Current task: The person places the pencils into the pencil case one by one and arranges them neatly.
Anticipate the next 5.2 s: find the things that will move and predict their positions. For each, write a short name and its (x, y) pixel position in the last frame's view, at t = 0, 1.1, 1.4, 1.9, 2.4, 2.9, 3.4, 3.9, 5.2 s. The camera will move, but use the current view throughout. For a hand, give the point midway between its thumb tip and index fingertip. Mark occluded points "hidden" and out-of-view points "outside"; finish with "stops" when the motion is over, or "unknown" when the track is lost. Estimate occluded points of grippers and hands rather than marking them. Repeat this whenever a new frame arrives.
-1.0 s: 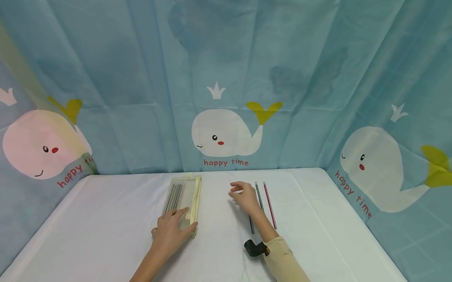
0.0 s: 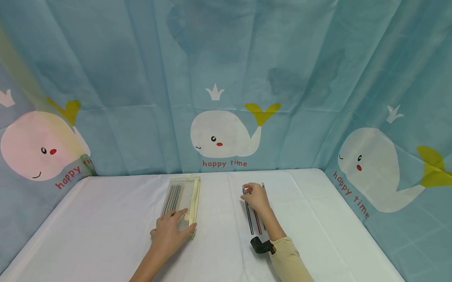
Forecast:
dark blue striped pencil: (248, 210) (242, 212) (240, 213) (239, 212) (238, 210) (235, 209) (231, 210) (225, 211) (211, 211)
right hand: (238, 192) (232, 202) (232, 202) (231, 201) (230, 199) (227, 197) (223, 198) (216, 200) (202, 200)

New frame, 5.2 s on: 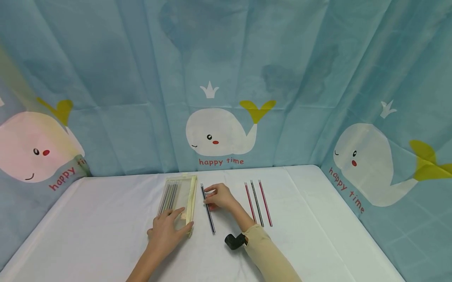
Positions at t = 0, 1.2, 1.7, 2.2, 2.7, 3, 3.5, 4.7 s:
dark blue striped pencil: (208, 209) (194, 206) hidden hidden hidden hidden hidden hidden
right hand: (198, 199) (185, 195) (183, 193) (182, 194) (186, 194) (193, 194) (205, 192) (236, 188)

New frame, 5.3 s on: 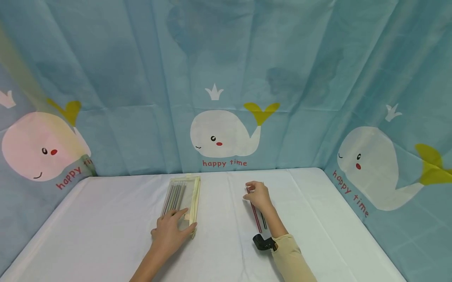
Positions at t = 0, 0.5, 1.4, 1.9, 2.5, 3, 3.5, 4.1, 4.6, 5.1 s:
red striped pencil: (254, 209) (251, 209) (246, 211) (245, 211) (240, 208) (233, 207) (225, 208) (216, 208) (209, 208) (202, 208)
right hand: (241, 192) (239, 197) (238, 198) (237, 198) (233, 194) (226, 191) (218, 192) (208, 193) (201, 193) (196, 194)

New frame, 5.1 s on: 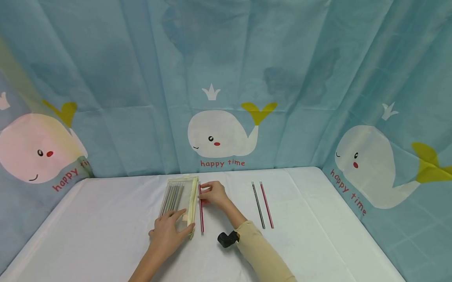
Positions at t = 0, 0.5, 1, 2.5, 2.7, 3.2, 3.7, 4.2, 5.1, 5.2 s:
right hand: (194, 194) (190, 192) (187, 191) (199, 193) (204, 193) (219, 191) (232, 188) (239, 187) (247, 189) (247, 190)

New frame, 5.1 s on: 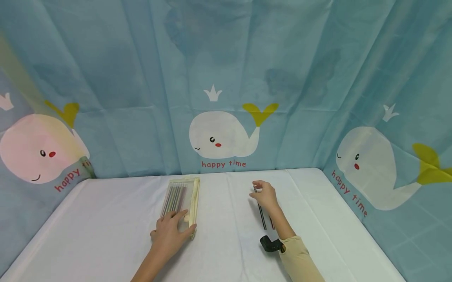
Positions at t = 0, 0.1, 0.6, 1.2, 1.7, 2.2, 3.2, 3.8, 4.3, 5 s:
dark green striped pencil: (260, 207) (260, 207) (256, 207) (253, 207) (254, 207) (253, 206) (236, 206) (226, 206) (218, 206) (207, 206)
right hand: (248, 190) (248, 191) (246, 197) (246, 198) (247, 196) (246, 195) (229, 195) (218, 194) (210, 195) (199, 196)

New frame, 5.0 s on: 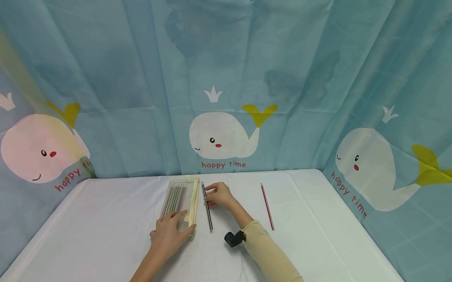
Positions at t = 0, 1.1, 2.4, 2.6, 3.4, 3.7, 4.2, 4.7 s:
dark green striped pencil: (207, 207) (196, 208) hidden hidden hidden hidden hidden hidden
right hand: (199, 197) (190, 195) (198, 195) (203, 195) (222, 192) (230, 189) (244, 184) (258, 185)

